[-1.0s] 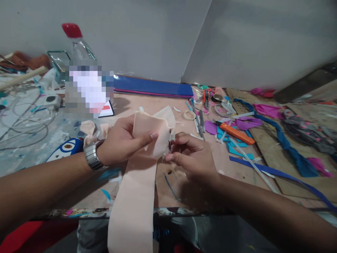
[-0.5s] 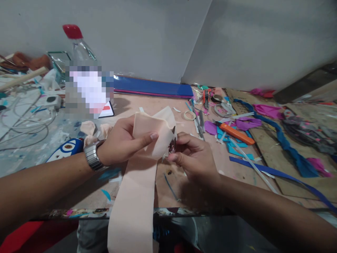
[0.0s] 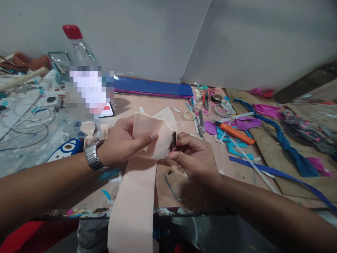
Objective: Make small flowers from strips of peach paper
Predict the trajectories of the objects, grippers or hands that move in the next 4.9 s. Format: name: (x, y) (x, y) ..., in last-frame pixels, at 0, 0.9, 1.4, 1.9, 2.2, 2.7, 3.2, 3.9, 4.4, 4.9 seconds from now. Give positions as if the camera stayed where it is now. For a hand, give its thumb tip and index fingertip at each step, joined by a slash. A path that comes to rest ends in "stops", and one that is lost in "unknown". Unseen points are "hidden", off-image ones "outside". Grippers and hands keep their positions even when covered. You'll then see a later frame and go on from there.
long peach paper strip: (135, 192) (129, 195) (133, 174) (195, 64) (187, 75) (179, 79) (182, 82) stops
thin pale peach paper strip: (167, 117) (169, 152) (169, 152) (169, 152) (169, 152) (154, 146) (150, 118) (163, 115) (132, 127) (116, 155)
small pink-handled thread snips: (173, 143) (191, 135) (216, 49) (280, 11) (244, 51) (189, 78) (170, 98) (204, 111) (189, 130) (166, 145)
left hand: (160, 134)/(152, 135) (158, 135)/(151, 139) (157, 133)/(157, 127) (156, 131)/(159, 135) (156, 136)/(160, 135) (151, 125)/(157, 109) (143, 114)/(129, 80) (143, 111)/(127, 67) (101, 107)/(80, 74) (50, 116)/(27, 98)
right hand: (165, 156)/(172, 149) (164, 147)/(174, 132) (171, 79)/(193, 87) outside (217, 32)/(215, 35) (179, 81)/(177, 82) (168, 93)/(154, 112) (184, 126)/(182, 123) (171, 149)/(168, 139) (156, 165)/(162, 154)

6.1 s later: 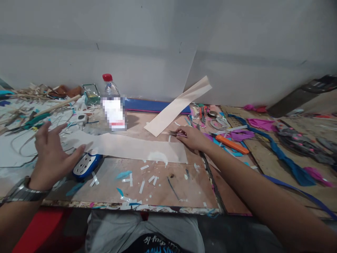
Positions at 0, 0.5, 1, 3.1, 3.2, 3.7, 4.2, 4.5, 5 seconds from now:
thin pale peach paper strip: (124, 146) (120, 145) (118, 145) (128, 150) (128, 154) (118, 149) stops
left hand: (88, 145)/(72, 121) (160, 163)/(164, 152) (161, 159)/(160, 161) unknown
right hand: (178, 136)/(176, 133) (182, 138)/(179, 134) (177, 162)/(177, 164) (175, 144)/(176, 147) (174, 145)/(175, 147) (175, 145)/(178, 148) (176, 145)/(177, 146) (178, 145)/(178, 147) (176, 144)/(169, 139)

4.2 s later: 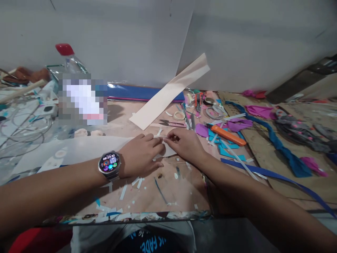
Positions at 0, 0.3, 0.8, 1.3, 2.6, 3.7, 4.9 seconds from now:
left hand: (162, 165)/(161, 152) (162, 165)/(163, 149) (164, 169)/(163, 152) (163, 168)/(165, 151) (163, 174)/(168, 154) (163, 170)/(166, 150) (163, 169)/(166, 151)
right hand: (166, 139)/(168, 140) (168, 139)/(168, 141) (165, 138)/(158, 132) (171, 136)/(169, 134) (167, 140)/(170, 142) (166, 141)/(164, 142) (168, 143)/(163, 143)

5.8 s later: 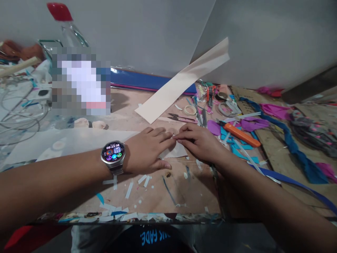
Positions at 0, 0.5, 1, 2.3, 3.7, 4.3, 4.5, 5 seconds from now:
left hand: (173, 168)/(173, 145) (174, 166)/(172, 146) (173, 166)/(175, 146) (171, 165)/(175, 146) (171, 165)/(176, 145) (171, 162)/(173, 141) (171, 162)/(173, 140) (167, 153)/(168, 137)
right hand: (179, 138)/(172, 139) (185, 136)/(172, 139) (184, 137)/(172, 137) (191, 137)/(184, 143) (178, 143)/(172, 138) (179, 143)/(171, 137) (179, 143)/(171, 137) (179, 144)/(171, 140)

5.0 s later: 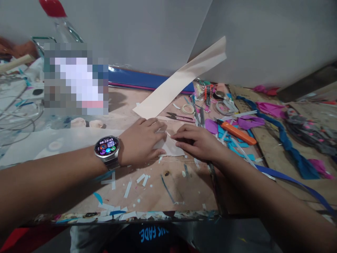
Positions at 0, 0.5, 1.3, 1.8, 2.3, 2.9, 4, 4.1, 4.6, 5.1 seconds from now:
left hand: (165, 152)/(166, 136) (163, 150)/(171, 131) (164, 150)/(169, 139) (163, 150)/(168, 139) (163, 151)/(166, 132) (163, 150)/(164, 134) (162, 151)/(169, 131) (161, 151)/(174, 134) (160, 150)/(171, 137) (161, 150)/(171, 139)
right hand: (177, 143)/(170, 139) (177, 143)/(169, 140) (178, 144)/(170, 143) (178, 144)/(171, 143) (178, 144)/(170, 145) (182, 140)/(169, 144) (190, 144)/(178, 151) (190, 144)/(178, 151) (191, 144)/(182, 152) (190, 146)/(181, 153)

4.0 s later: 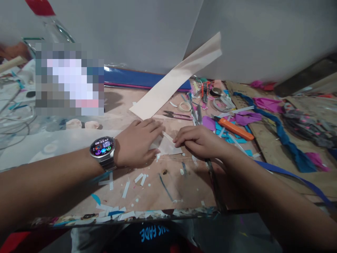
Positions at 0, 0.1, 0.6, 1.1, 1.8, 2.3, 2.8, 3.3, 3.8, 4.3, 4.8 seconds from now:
thin pale peach paper strip: (87, 140) (88, 140) (88, 140) (88, 140) (87, 140) (87, 140) (86, 140) (77, 140) (81, 140) (80, 135) (81, 135)
left hand: (159, 149)/(166, 129) (158, 149)/(171, 132) (157, 149)/(168, 136) (158, 149)/(168, 137) (159, 149)/(163, 133) (158, 149)/(163, 134) (164, 144)/(169, 130) (165, 134)/(163, 137) (161, 124)/(158, 131) (161, 127)/(156, 133) (162, 129)/(160, 134)
right hand: (187, 142)/(175, 149) (187, 141)/(175, 149) (188, 142)/(180, 150) (187, 144)/(178, 151) (181, 139)/(172, 140) (179, 141)/(170, 138) (186, 142)/(172, 146) (173, 136)/(166, 130) (170, 128)/(164, 119) (164, 132)/(160, 121) (164, 134)/(159, 127)

